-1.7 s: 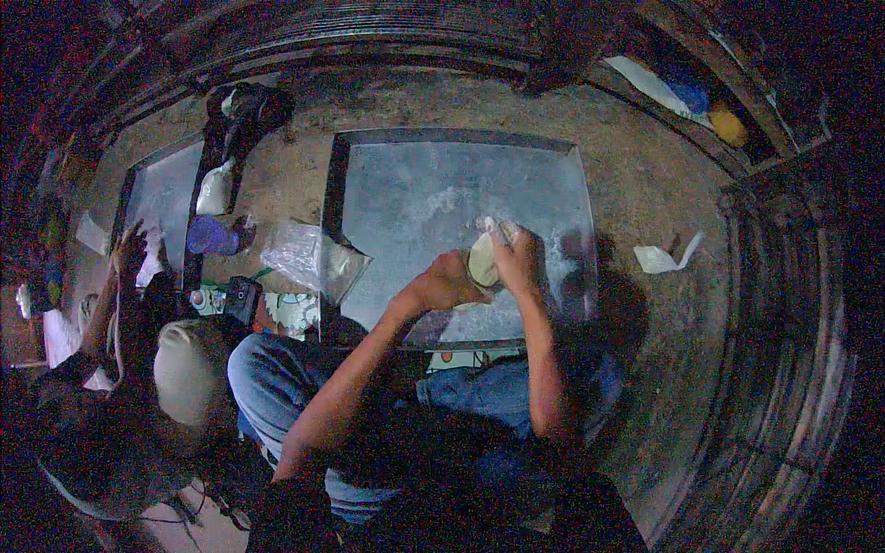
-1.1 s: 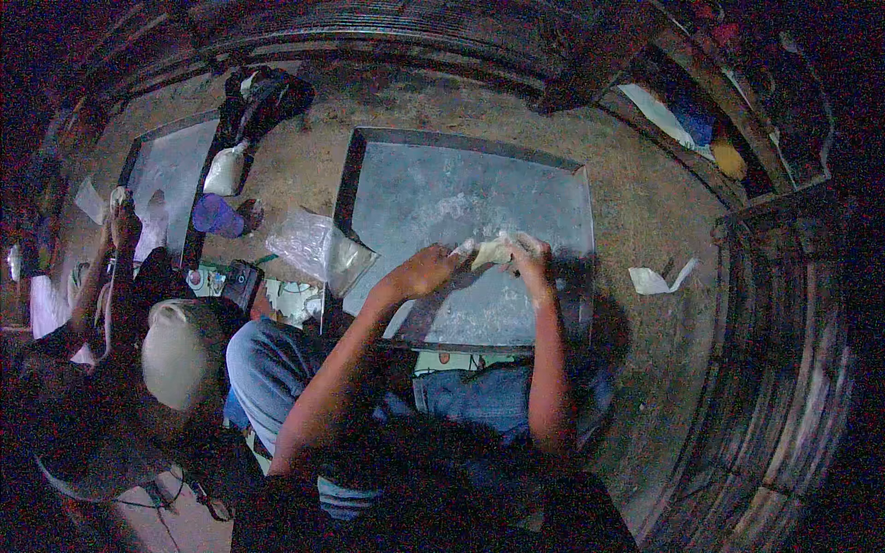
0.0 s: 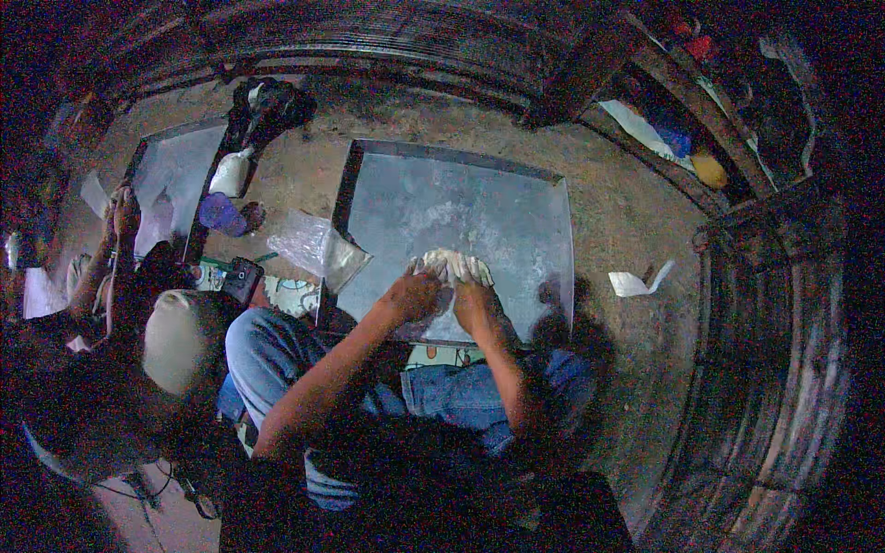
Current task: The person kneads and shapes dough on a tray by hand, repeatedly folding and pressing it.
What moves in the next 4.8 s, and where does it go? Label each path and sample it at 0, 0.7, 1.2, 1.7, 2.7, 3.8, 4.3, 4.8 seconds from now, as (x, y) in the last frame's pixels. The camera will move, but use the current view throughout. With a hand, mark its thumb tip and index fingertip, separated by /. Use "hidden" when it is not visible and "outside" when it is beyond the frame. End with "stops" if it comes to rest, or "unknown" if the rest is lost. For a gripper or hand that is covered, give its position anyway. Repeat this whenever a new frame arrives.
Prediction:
left hand: (438, 304)/(440, 282) (437, 294)/(442, 279) (436, 268)/(437, 259) (430, 281)/(443, 247) (434, 265)/(442, 249) (434, 270)/(438, 246) stops
right hand: (458, 288)/(455, 263) (456, 284)/(458, 256) (442, 284)/(456, 255) (461, 279)/(470, 252) (484, 268)/(483, 257) (478, 279)/(483, 265) stops

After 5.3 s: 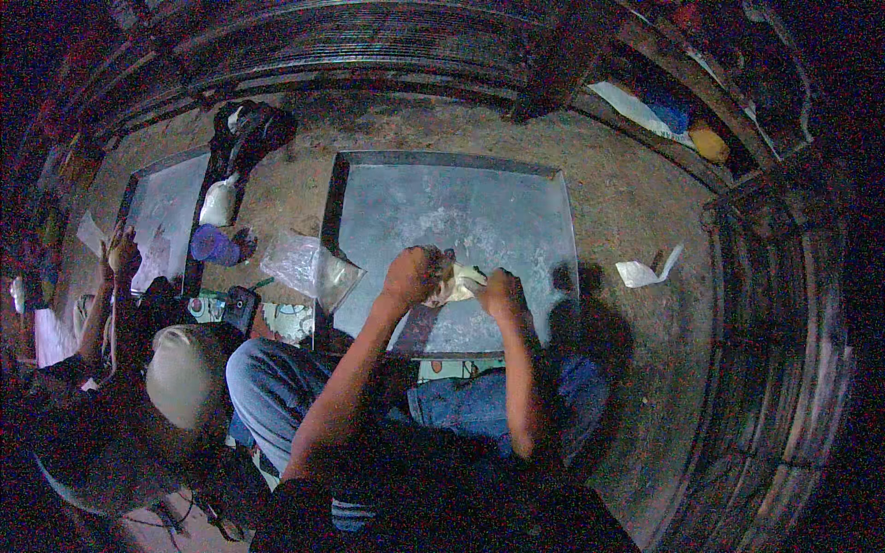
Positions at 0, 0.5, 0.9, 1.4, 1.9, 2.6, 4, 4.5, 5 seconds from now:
pale lump of dough: (462, 282) (457, 273) (470, 267) (455, 262) (454, 264) (416, 226) (456, 269) (455, 274) (459, 265)
left hand: (443, 271)/(437, 265) (459, 291)/(452, 263) (460, 288)/(454, 271) (455, 279)/(444, 265) (455, 280)/(450, 263) (414, 240)/(419, 229) (421, 249)/(427, 259) (423, 252)/(411, 261) (385, 228)/(378, 256)
right hand: (472, 286)/(491, 286) (465, 274)/(478, 276) (502, 246)/(505, 249) (482, 268)/(483, 270) (486, 257)/(493, 259) (476, 258)/(480, 261) (492, 248)/(502, 257) (491, 257)/(497, 259) (516, 245)/(519, 257)

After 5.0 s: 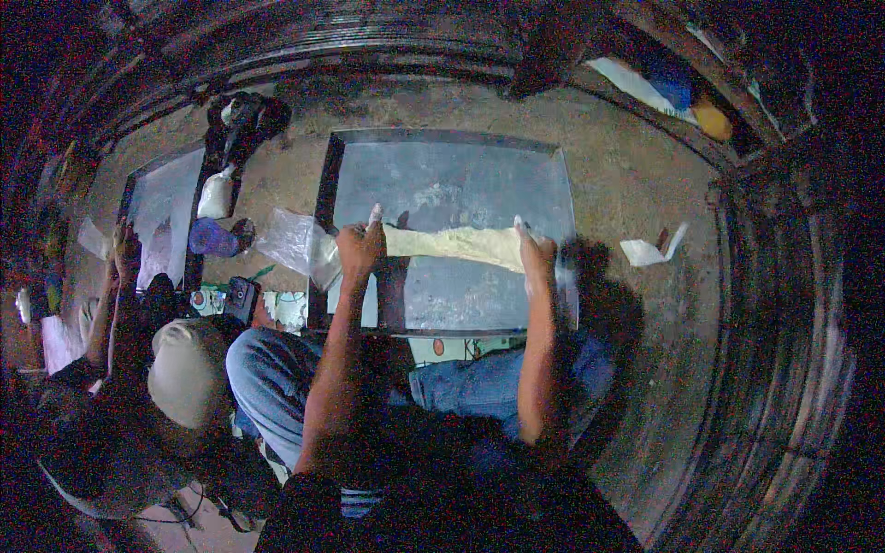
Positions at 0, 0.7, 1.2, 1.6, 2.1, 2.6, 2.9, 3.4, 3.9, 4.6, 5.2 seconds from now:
pale lump of dough: (454, 245) (460, 216) (469, 229) (454, 242) (451, 255) (449, 244) (442, 242) (461, 253) (440, 234) (445, 241) (448, 260)
left hand: (377, 210)/(371, 239) (460, 246)/(452, 238) (429, 213)/(439, 218) (449, 265)/(454, 235) (433, 243)/(442, 234) (441, 259)/(449, 227) (429, 259)/(439, 226) (449, 266)/(458, 241) (426, 250)/(439, 219) (418, 251)/(433, 224) (432, 289)/(445, 260)
right hand: (512, 222)/(516, 234) (482, 222)/(459, 218) (460, 242)/(473, 212) (473, 251)/(469, 231) (488, 231)/(464, 235) (467, 255)/(483, 203) (512, 233)/(495, 203) (510, 220)/(477, 202) (521, 206)/(479, 196) (485, 241)/(476, 228) (480, 254)/(471, 241)

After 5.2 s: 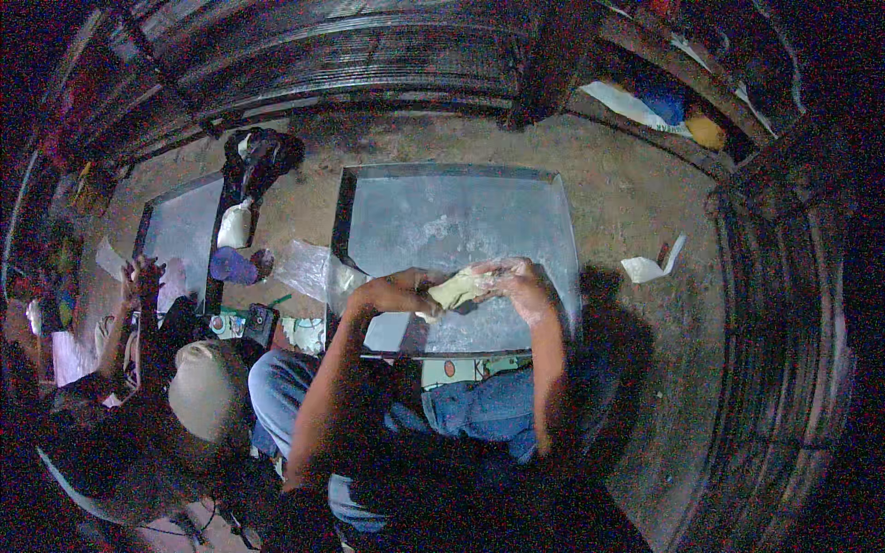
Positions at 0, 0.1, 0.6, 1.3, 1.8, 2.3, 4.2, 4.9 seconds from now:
pale lump of dough: (456, 289) (456, 287) (460, 289) (502, 282) (463, 293) (477, 294) (463, 296) (464, 287)
left hand: (441, 316)/(454, 289) (444, 324)/(445, 304) (451, 303)/(448, 285) (402, 285)/(400, 266) (446, 315)/(449, 300) (441, 302)/(429, 309) (467, 322)/(470, 287) (464, 310)/(462, 301)
right hand: (486, 283)/(477, 271) (476, 283)/(467, 269) (459, 308)/(460, 256) (513, 288)/(510, 275) (482, 305)/(478, 284) (501, 315)/(495, 294) (459, 266)/(470, 271) (478, 252)/(486, 261)

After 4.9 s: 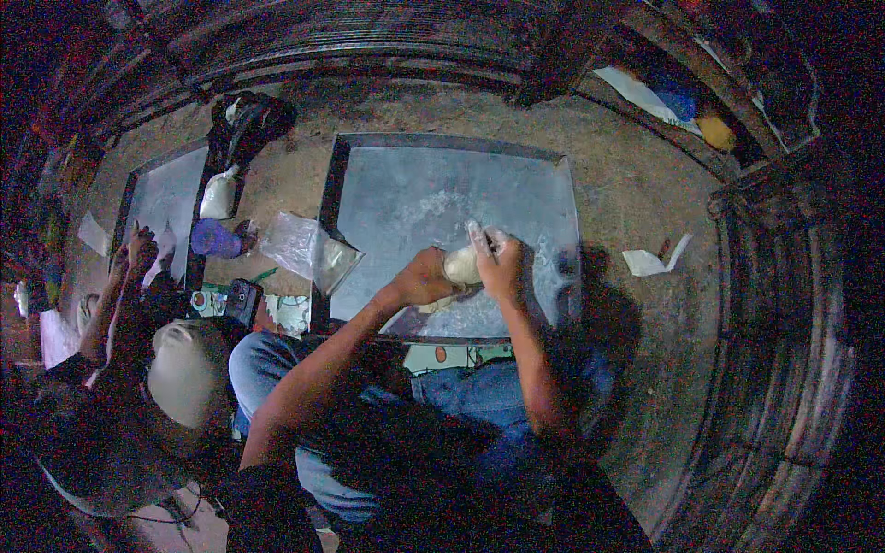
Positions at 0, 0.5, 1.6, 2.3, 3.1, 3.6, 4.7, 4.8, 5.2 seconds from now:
pale lump of dough: (463, 265) (441, 218) (444, 267) (436, 244) (435, 240) (467, 269) (467, 255) (463, 262) (445, 233)
left hand: (463, 290)/(460, 280) (441, 212)/(460, 224) (452, 242)/(433, 247) (421, 215)/(411, 242) (419, 215)/(414, 234) (455, 241)/(453, 240) (450, 223)/(445, 239) (455, 229)/(450, 243) (407, 196)/(404, 221)
right hand: (479, 227)/(487, 237) (448, 251)/(462, 223) (434, 290)/(460, 234) (454, 267)/(466, 219) (425, 276)/(464, 200) (482, 228)/(452, 231) (474, 234)/(461, 234) (473, 240)/(464, 240) (478, 217)/(484, 231)

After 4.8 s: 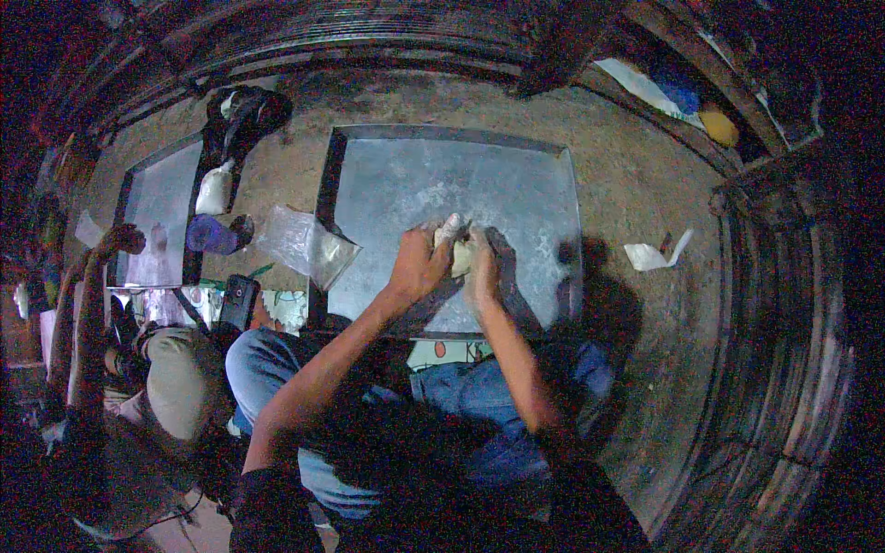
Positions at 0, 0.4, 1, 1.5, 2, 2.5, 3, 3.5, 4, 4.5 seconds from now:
pale lump of dough: (460, 256) (441, 227) (474, 229) (457, 239) (443, 291) (454, 276) (459, 265) (443, 220) (441, 215) (429, 227)
left hand: (452, 224)/(447, 238) (401, 189)/(400, 215) (454, 251)/(442, 202) (439, 268)/(442, 245) (414, 317)/(420, 291) (415, 299)/(422, 277) (420, 282)/(412, 262) (412, 236)/(418, 228) (448, 223)/(451, 217) (444, 230)/(451, 231)
right hand: (471, 233)/(462, 233) (475, 211)/(482, 225) (469, 223)/(470, 206) (482, 263)/(490, 203) (461, 323)/(455, 291) (482, 300)/(480, 286) (503, 279)/(497, 277) (472, 239)/(462, 221) (463, 241)/(462, 230) (463, 247)/(462, 237)

